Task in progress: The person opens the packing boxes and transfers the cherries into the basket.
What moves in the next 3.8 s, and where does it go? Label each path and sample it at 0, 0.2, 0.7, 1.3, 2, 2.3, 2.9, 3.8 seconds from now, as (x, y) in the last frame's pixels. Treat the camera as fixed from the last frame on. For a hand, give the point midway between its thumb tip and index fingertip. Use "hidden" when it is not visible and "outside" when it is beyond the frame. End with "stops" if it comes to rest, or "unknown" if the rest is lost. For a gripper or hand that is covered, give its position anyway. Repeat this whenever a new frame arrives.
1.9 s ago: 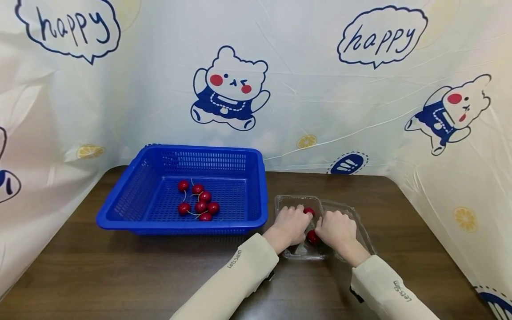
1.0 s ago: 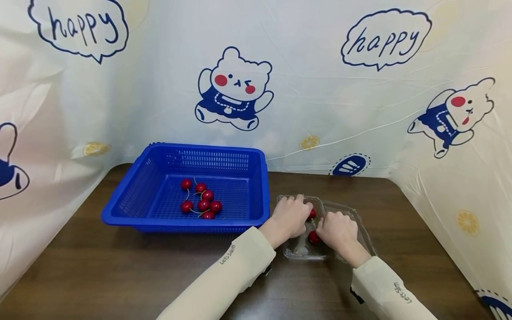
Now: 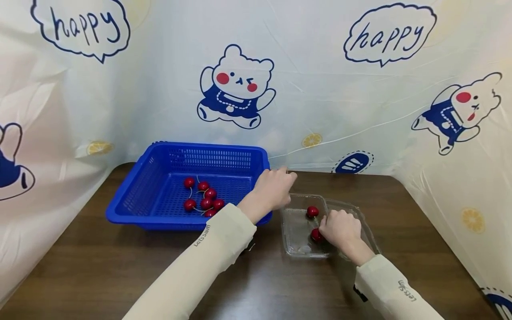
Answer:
left hand: (283, 186) (273, 179) (250, 171) (217, 167) (198, 174) (195, 178) (190, 189) (194, 181)

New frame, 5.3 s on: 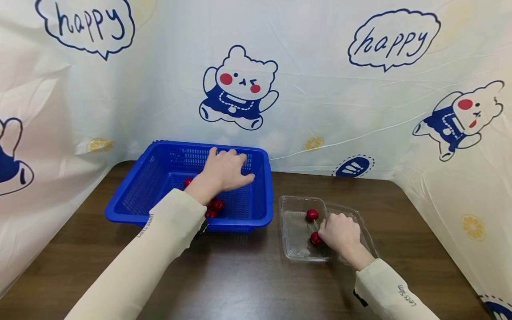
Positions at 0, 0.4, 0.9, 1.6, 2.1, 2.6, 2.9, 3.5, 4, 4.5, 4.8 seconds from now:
left hand: (243, 167) (275, 185) (295, 213) (308, 230) (311, 235) (307, 236) (305, 238) (306, 237) (303, 235) (303, 234) (302, 231)

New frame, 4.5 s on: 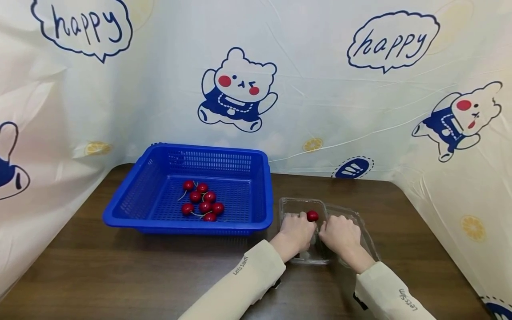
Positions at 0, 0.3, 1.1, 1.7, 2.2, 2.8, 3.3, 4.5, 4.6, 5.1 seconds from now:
left hand: (303, 236) (302, 233) (296, 219) (290, 201) (282, 191) (253, 177) (233, 177) (200, 187) (198, 189) (197, 191)

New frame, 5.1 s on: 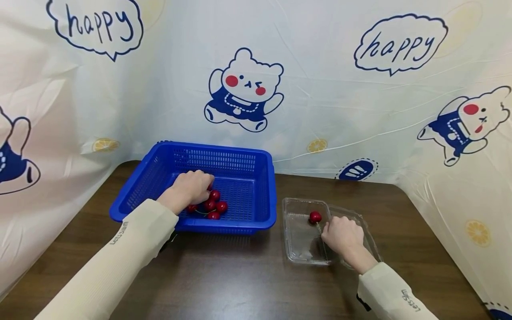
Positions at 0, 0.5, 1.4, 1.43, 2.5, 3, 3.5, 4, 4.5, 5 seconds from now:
left hand: (202, 189) (201, 191) (226, 170) (229, 170) (288, 185) (308, 205) (311, 218) (312, 215) (308, 223) (309, 225)

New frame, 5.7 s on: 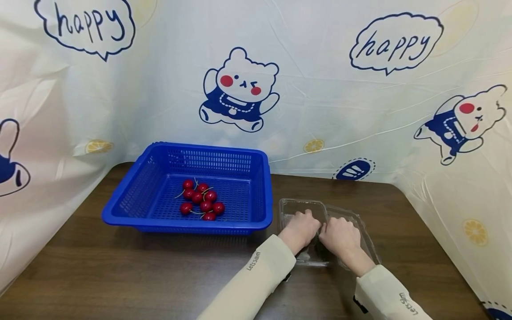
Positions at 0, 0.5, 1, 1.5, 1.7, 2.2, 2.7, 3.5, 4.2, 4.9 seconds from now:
red cherry: hidden hidden hidden hidden hidden hidden hidden (291, 191) (261, 184) (223, 176)
left hand: (305, 231) (305, 232) (298, 229) (302, 230) (302, 229) (303, 228) (298, 215) (282, 198) (256, 189) (221, 180)

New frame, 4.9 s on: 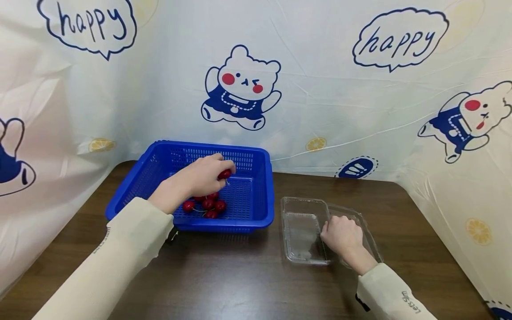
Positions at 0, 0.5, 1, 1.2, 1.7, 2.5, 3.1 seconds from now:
red cherry: (225, 174) (211, 180) (200, 192) stops
left hand: (222, 178) (206, 183) (192, 197) (188, 202) (190, 203) (190, 200) (195, 195)

